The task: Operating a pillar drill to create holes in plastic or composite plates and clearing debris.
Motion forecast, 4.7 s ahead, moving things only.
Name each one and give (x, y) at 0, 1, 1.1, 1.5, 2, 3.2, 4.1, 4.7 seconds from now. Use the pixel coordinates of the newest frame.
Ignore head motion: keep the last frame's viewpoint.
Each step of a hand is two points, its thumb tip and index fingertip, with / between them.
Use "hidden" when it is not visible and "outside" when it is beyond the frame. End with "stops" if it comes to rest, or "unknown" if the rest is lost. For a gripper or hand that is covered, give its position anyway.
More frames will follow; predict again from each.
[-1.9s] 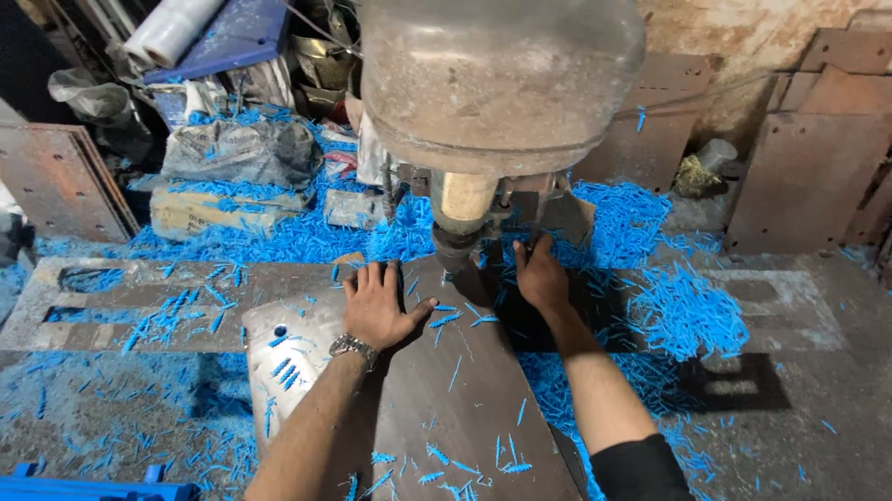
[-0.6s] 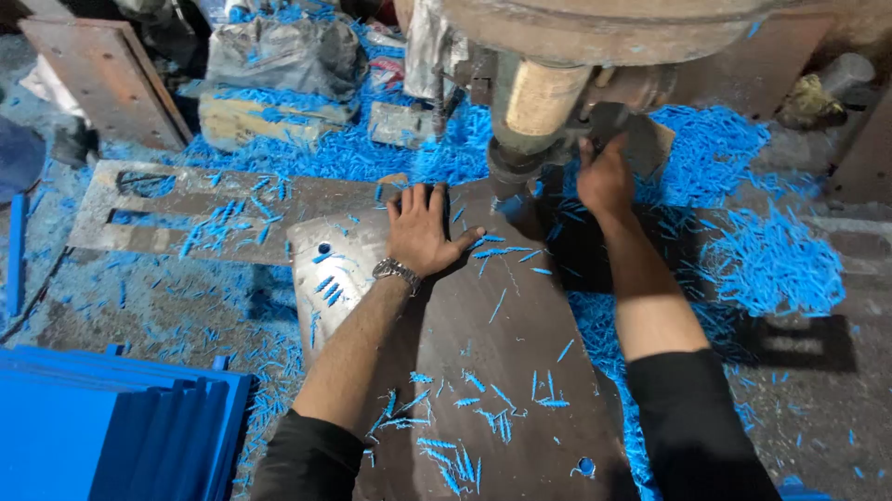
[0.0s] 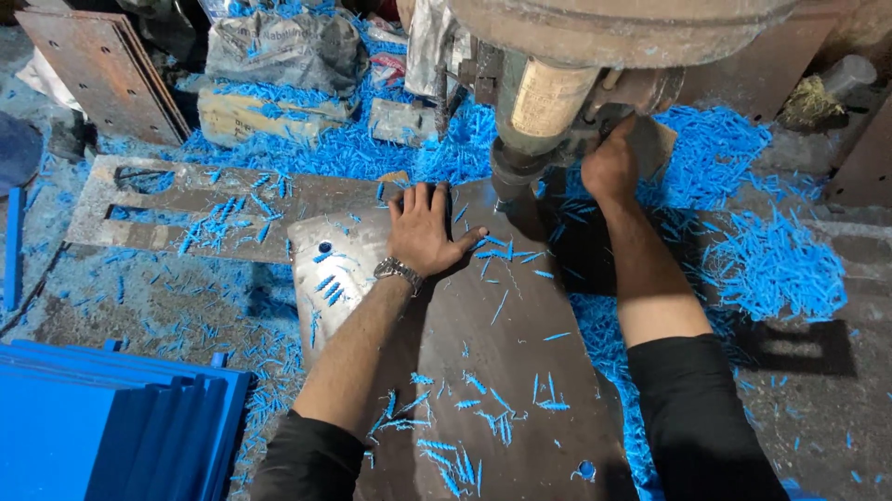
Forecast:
brown metal template plate with four holes: (453, 348) (454, 347) (455, 353) (455, 355) (454, 353) (461, 404) (471, 376) (470, 434)
drill feed lever with black knob: (623, 114) (604, 95) (605, 101) (615, 105) (615, 105) (638, 233) stops
left hand: (486, 233)/(444, 186) (485, 237)/(444, 190) (485, 237)/(444, 191) (488, 237)/(444, 189) (486, 240)/(445, 193) (530, 393)/(516, 340) (290, 284)/(279, 271) outside
right hand: (596, 139)/(633, 118) (597, 110)/(596, 106) (590, 113)/(594, 121) (617, 99)/(618, 101) (604, 131)/(626, 140) (630, 440)/(634, 426) (659, 480)/(662, 462) (650, 374)/(651, 374)

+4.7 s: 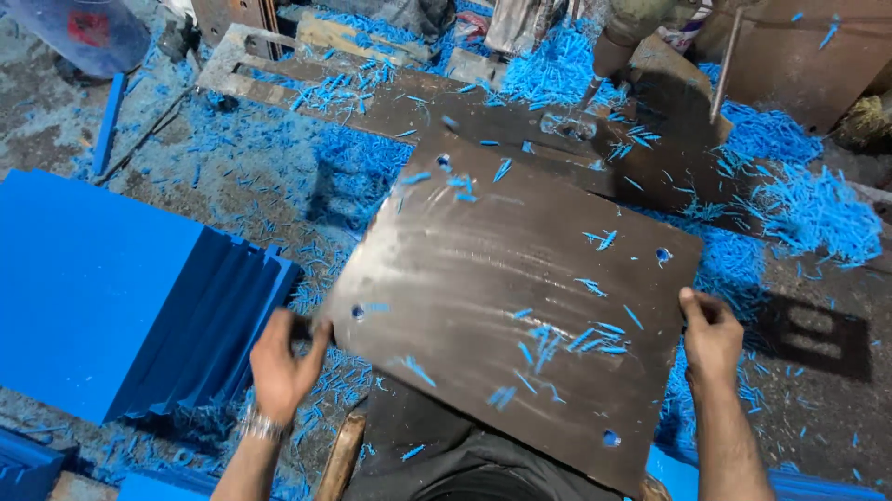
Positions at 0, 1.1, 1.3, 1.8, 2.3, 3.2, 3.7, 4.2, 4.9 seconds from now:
brown metal template plate with four holes: (516, 299) (527, 311) (633, 304) outside outside (821, 321) (829, 301) hidden hidden
blue plastic plate with four holes: hidden hidden (553, 319) (553, 319) (553, 319) (553, 319) (537, 320) (530, 284) (284, 450)
left hand: (325, 324)/(307, 332) (342, 277)/(332, 283) (426, 248)/(414, 252) (784, 317)/(762, 320) (592, 255)/(592, 241) (328, 288)/(318, 291) (356, 310)/(344, 298) (344, 405)/(349, 373) outside
right hand: (689, 297)/(689, 300) (741, 333)/(730, 326) (831, 345)/(810, 340) unknown

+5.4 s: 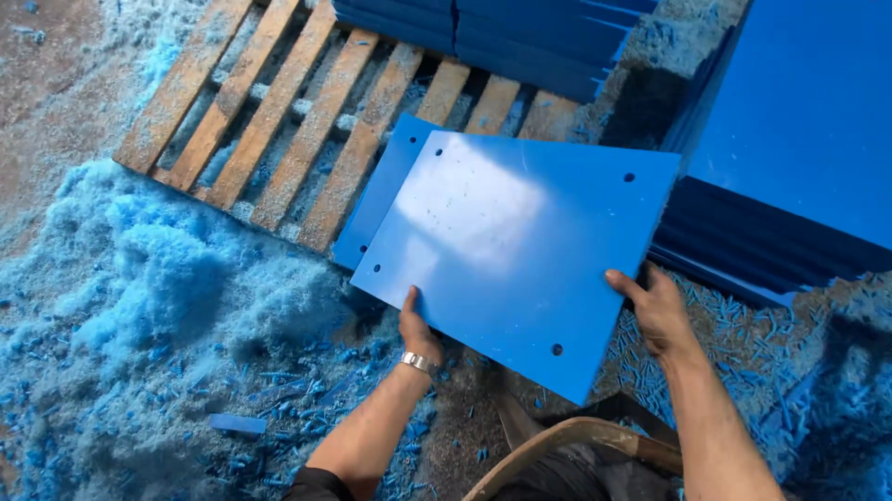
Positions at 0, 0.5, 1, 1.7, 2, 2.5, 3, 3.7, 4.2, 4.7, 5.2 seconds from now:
blue plastic plate with four holes: (509, 250) (479, 226) (502, 220) (513, 231) (523, 231) (524, 240) stops
plain blue plastic plate: (815, 104) (815, 104) (815, 104) (815, 104) (815, 104) (815, 104) outside (797, 234) (794, 284) (762, 297) (841, 482)
left hand: (416, 276)/(414, 298) (436, 286)/(432, 312) (607, 246)/(595, 200) (593, 232)/(588, 187) (594, 194)/(596, 182) (703, 175)/(658, 184) (701, 207)/(658, 229) (702, 298)/(663, 287) (621, 167)/(581, 152) (638, 158)/(604, 172) (677, 265)/(645, 280)
right hand: (604, 278)/(619, 263) (579, 278)/(598, 268) (674, 394)/(666, 399) (681, 393)/(677, 395) (676, 392)/(671, 393) (671, 399)/(664, 396) (668, 388)/(661, 392) (779, 373)/(752, 387) (818, 392)/(761, 415) (839, 404)/(787, 432) outside

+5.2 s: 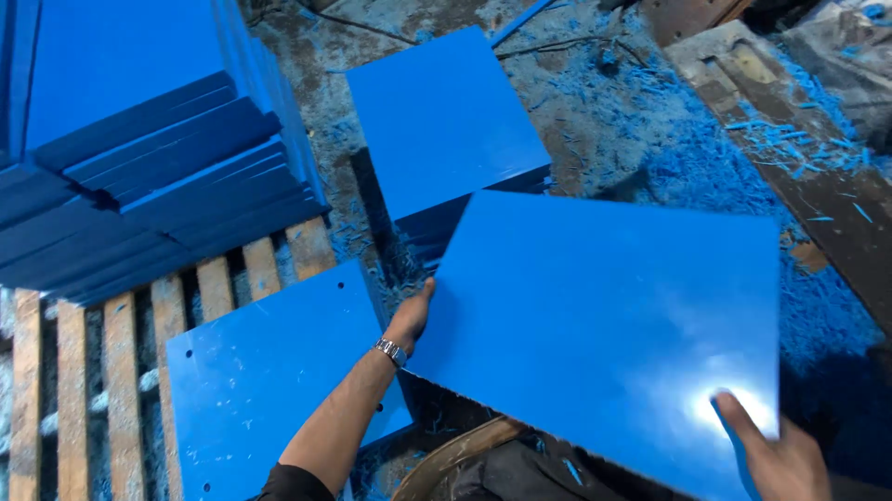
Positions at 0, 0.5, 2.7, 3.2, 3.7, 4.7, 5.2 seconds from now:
brown metal template plate with four holes: hidden outside hidden outside outside (764, 485) (753, 478)
plain blue plastic plate: (606, 331) (660, 417) outside outside hidden hidden hidden
left hand: (429, 280)/(432, 302) (514, 286)/(494, 292) outside outside (647, 325)/(639, 340) (643, 305)/(633, 315) (630, 310)/(609, 298)
right hand: (718, 400)/(744, 424) outside unknown

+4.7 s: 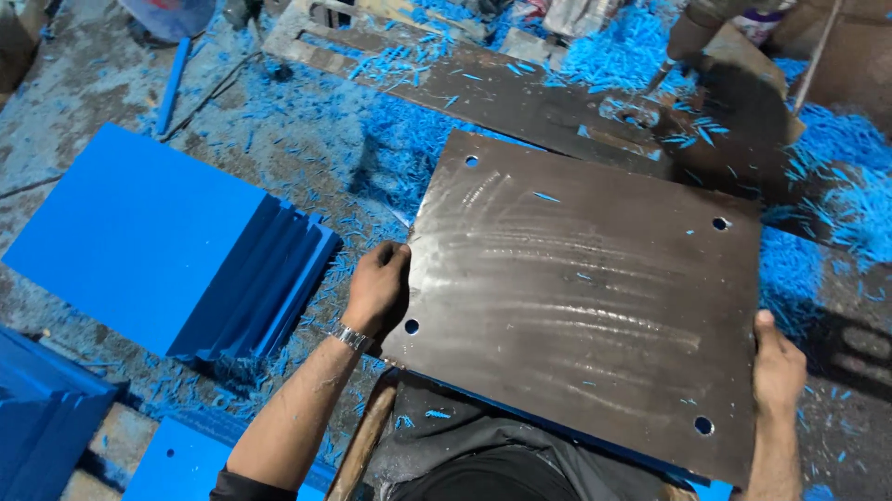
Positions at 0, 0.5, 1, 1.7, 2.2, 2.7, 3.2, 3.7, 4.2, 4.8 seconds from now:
brown metal template plate with four holes: (578, 292) (563, 297) (560, 303) (516, 287) (534, 240) (539, 245) (527, 250) stops
drill feed lever with black knob: (817, 56) (817, 56) (817, 56) (817, 56) (817, 56) (817, 56) (817, 56) (817, 56) outside outside
left hand: (405, 250)/(410, 261) (404, 260)/(391, 262) (375, 231)/(357, 241) (364, 301)/(358, 308) (386, 258)/(385, 272) (388, 265)/(387, 274) (403, 237)/(365, 227) (623, 164)/(591, 110) (629, 175)/(593, 114) (631, 171)/(589, 112)
right hand: (764, 321)/(758, 333) (748, 343)/(743, 367) (803, 375)/(818, 413) (678, 333)/(677, 343) (699, 261)/(708, 290) (723, 302)/(717, 337) (717, 308)/(711, 335) unknown

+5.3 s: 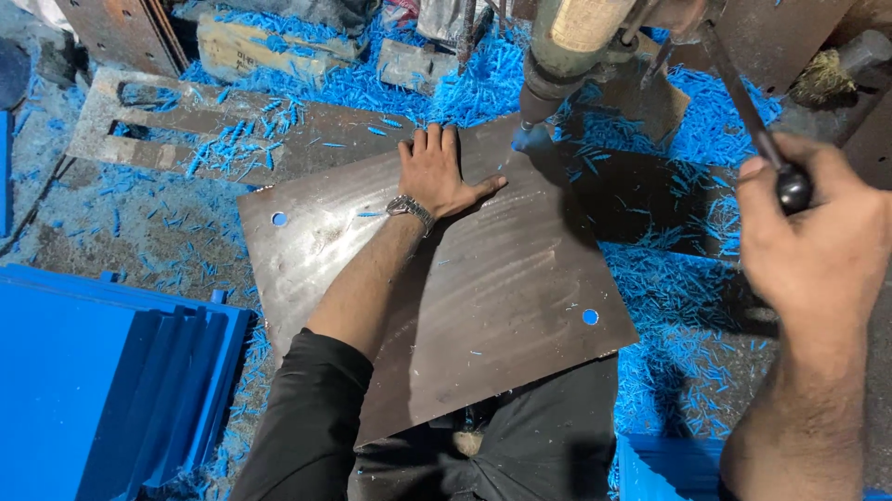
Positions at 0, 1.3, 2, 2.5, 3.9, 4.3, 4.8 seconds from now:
drill feed lever with black knob: (746, 104) (707, 125) (698, 124) (688, 122) (679, 114) (670, 116) (671, 107)
right hand: (766, 166)/(787, 146) (695, 198)/(715, 200) (684, 194)/(701, 198) (682, 196)/(692, 201) (660, 192)/(669, 188) (647, 185)/(654, 193) (639, 171)/(645, 181)

